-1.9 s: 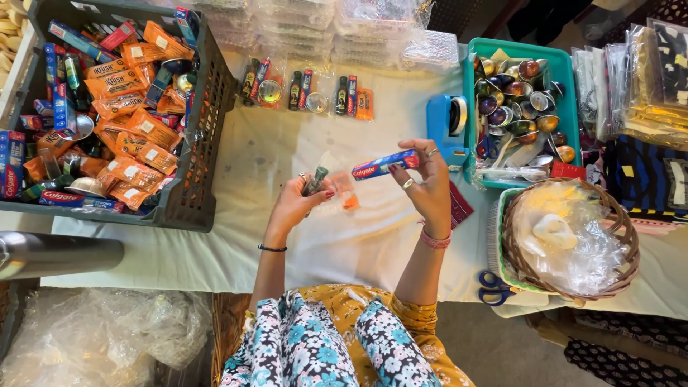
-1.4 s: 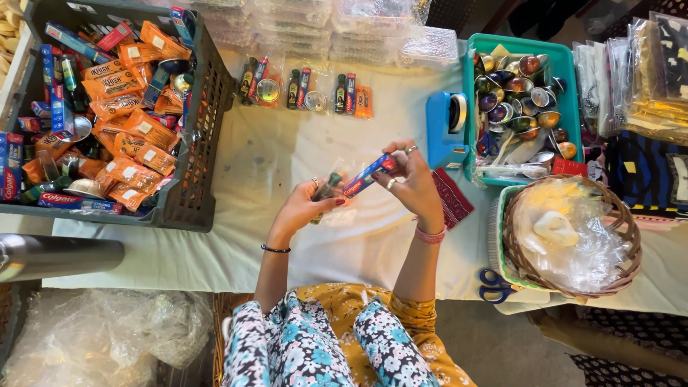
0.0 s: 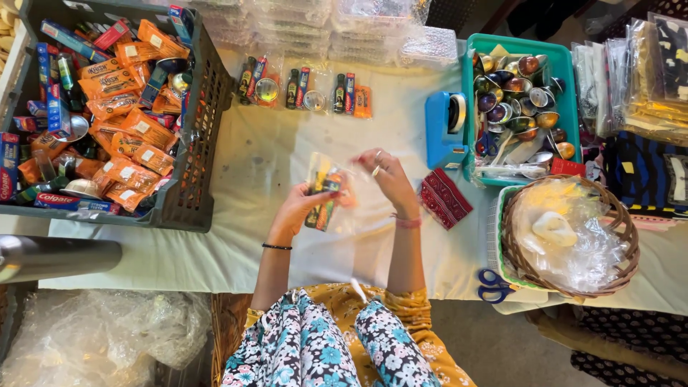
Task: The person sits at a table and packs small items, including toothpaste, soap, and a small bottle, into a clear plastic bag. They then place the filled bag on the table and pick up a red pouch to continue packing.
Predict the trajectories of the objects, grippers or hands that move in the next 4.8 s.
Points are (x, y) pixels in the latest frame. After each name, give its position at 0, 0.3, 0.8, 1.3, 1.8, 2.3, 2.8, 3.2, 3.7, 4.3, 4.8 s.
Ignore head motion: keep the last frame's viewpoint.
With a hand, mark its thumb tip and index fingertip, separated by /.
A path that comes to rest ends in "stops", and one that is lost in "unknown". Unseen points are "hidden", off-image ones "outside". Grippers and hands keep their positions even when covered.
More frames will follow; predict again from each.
blue and red Colgate toothpaste box: (328, 200) (310, 189) (313, 192) (322, 199) (322, 203) (326, 205) (324, 201) (328, 198) (324, 192) (313, 186) (329, 191)
clear plastic bag: (331, 193) (315, 183) (319, 186) (326, 192) (329, 195) (332, 198) (329, 196) (331, 194) (327, 190) (315, 182) (333, 189)
small dark bottle with green cap: (316, 204) (297, 194) (300, 195) (309, 197) (311, 197) (313, 202) (310, 198) (314, 200) (310, 194) (300, 189) (315, 196)
orange soap packet: (346, 196) (346, 196) (373, 170) (378, 146) (365, 176) (351, 188) (344, 197) (345, 193) (343, 194) (336, 188) (350, 193)
left hand: (332, 194)/(334, 189) (310, 181)/(309, 177) (314, 185)/(314, 180) (327, 195)/(327, 186) (328, 200)/(328, 192) (329, 203)/(333, 192) (325, 198)/(328, 186) (325, 193)/(327, 183) (316, 184)/(319, 174) (300, 172)/(307, 168) (315, 171)/(326, 161)
right hand: (357, 163)/(357, 164) (346, 187)/(361, 180) (377, 173)/(374, 172) (394, 148)/(395, 140) (366, 171)/(363, 168) (348, 182)/(354, 173) (349, 186)/(351, 184) (352, 185)/(347, 174) (354, 175)/(357, 149) (353, 192)/(350, 185) (353, 170)/(351, 164)

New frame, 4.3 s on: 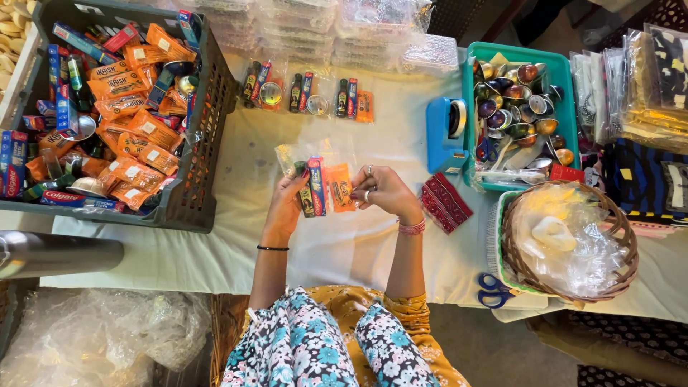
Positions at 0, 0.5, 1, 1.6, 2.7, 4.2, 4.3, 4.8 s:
blue and red Colgate toothpaste box: (317, 187) (333, 192) (334, 194) (329, 209) (325, 96) (308, 92) stops
clear plastic bag: (319, 183) (337, 190) (339, 190) (333, 205) (330, 96) (312, 90) stops
small dark bottle with green cap: (304, 190) (319, 197) (321, 196) (318, 211) (315, 97) (298, 93) stops
orange soap packet: (340, 188) (353, 194) (354, 198) (346, 210) (341, 108) (322, 98) stops
left hand: (304, 173)/(311, 170) (319, 172)/(331, 163) (311, 174)/(320, 172) (308, 192)/(312, 188) (296, 208)/(277, 190) (301, 215)/(280, 196) (301, 214)/(279, 194) (300, 210)/(277, 190)
right hand: (357, 194)/(354, 186) (356, 172)/(355, 166) (356, 168)/(357, 177) (351, 193)/(344, 188) (352, 88)/(347, 85) (343, 111)/(351, 98) (341, 122)/(350, 108) (355, 218)/(356, 209)

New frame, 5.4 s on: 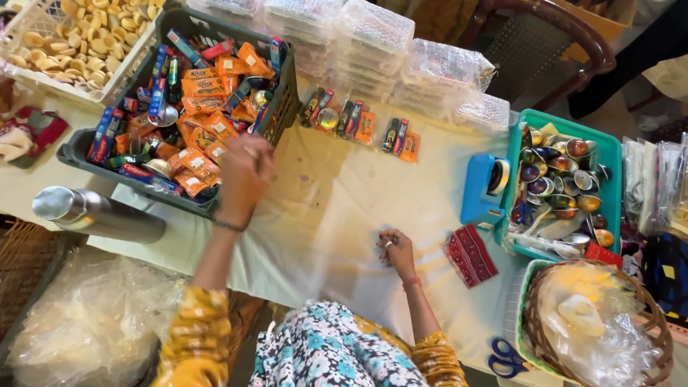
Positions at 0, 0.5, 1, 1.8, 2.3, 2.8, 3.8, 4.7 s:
small dark bottle with green cap: (174, 80) (174, 80) (174, 80) (182, 66) (190, 85) hidden hidden (369, 225)
blue Colgate toothpaste box: (157, 101) (157, 101) hidden hidden (179, 101) (188, 87) (264, 115) (337, 203)
left hand: (268, 153)/(267, 151) (176, 130)/(155, 100) (179, 98)/(154, 84) (175, 83)/(146, 84) (191, 114)/(159, 110) (197, 102)/(180, 99) (264, 129)/(245, 127) (342, 215)/(326, 192)
right hand: (384, 237)/(382, 235) (385, 234)/(382, 234) (386, 235)/(383, 235) (387, 236)/(384, 235) (385, 234)/(381, 233) (386, 235)/(382, 233) (389, 236)/(385, 234) (398, 240)/(395, 231)

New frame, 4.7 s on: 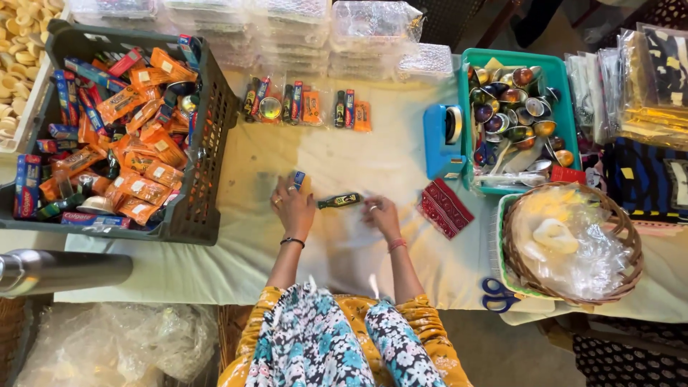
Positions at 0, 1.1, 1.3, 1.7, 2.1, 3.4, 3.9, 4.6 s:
red patterned cloth pouch: (445, 207) (354, 167) (359, 180) (353, 181) (360, 172) (383, 158) (358, 158) (362, 165)
small dark bottle with green cap: (340, 200) hidden hidden (358, 188) (367, 193) (377, 176) hidden hidden
blue Colgate toothpaste box: (298, 183) (297, 198) stops
left hand: (310, 195)/(288, 177) (344, 183)/(348, 187) (349, 188)/(349, 189) (354, 193)/(348, 187) (364, 205)/(356, 196) (362, 185)/(352, 187) (363, 183)/(356, 195) (365, 194)/(357, 202)
right hand: (372, 208)/(367, 200) (355, 174)/(353, 170) (364, 175)/(367, 165) (365, 179)/(357, 186) (389, 162)/(367, 163) (402, 164)/(389, 156) (368, 168)/(365, 171) (372, 170)/(358, 168)

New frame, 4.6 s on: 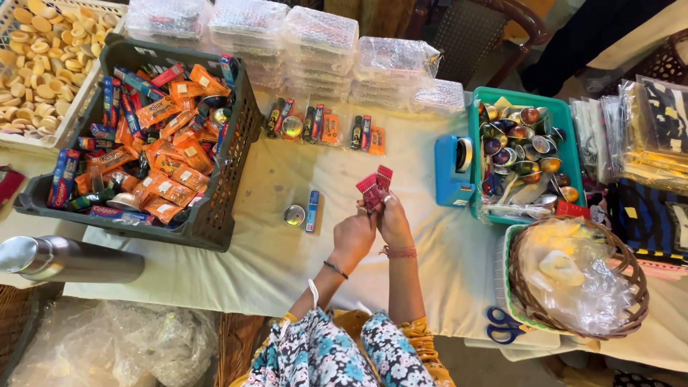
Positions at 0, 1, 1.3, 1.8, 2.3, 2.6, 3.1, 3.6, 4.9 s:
red patterned cloth pouch: (375, 186) (383, 186) (406, 201) (378, 185) (404, 195) (380, 184) (408, 197) (379, 189) (391, 193)
small dark bottle with green cap: hidden hidden (386, 233) (376, 207) (384, 220) (385, 192) (393, 227) (382, 208) (375, 211)
left hand: (377, 214)/(368, 222) (384, 213)/(369, 219) (389, 241)/(375, 249) (380, 214)/(368, 226) (390, 227)/(379, 245) (386, 206)/(372, 216) (382, 231)/(379, 255) (382, 221)/(370, 229) (374, 218)/(367, 230)
right hand: (385, 192)/(372, 189) (391, 188)/(380, 187) (413, 190)/(404, 196) (382, 194)/(379, 195) (410, 187)/(402, 187) (391, 190)/(389, 193) (416, 189)/(409, 189) (397, 184)/(389, 184) (411, 184)/(392, 184)

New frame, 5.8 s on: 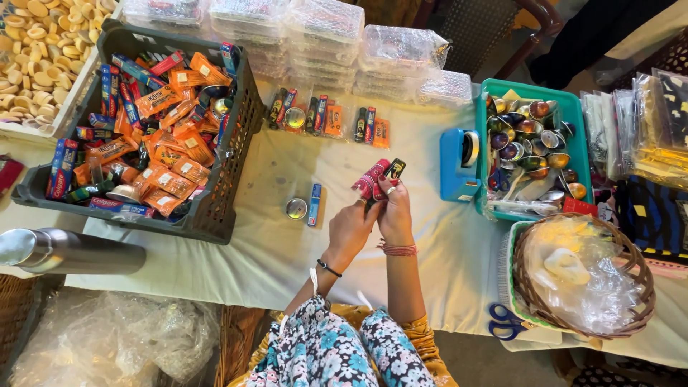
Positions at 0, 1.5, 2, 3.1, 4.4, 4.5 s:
red patterned cloth pouch: (373, 181) (378, 179) (370, 186) (389, 187) (390, 175) (381, 175)
small dark bottle with green cap: (388, 178) (374, 208) (369, 215) (377, 211) (390, 201) (392, 167)
left hand: (380, 205)/(372, 211) (381, 215)/(371, 221) (379, 222)/(371, 225) (388, 221)/(370, 226) (395, 215)/(385, 200) (391, 206)/(379, 199)
right hand: (385, 179)/(382, 177) (394, 175)/(393, 160) (382, 181)/(381, 170) (404, 172)/(387, 175) (408, 174)/(398, 176) (398, 175)/(387, 178)

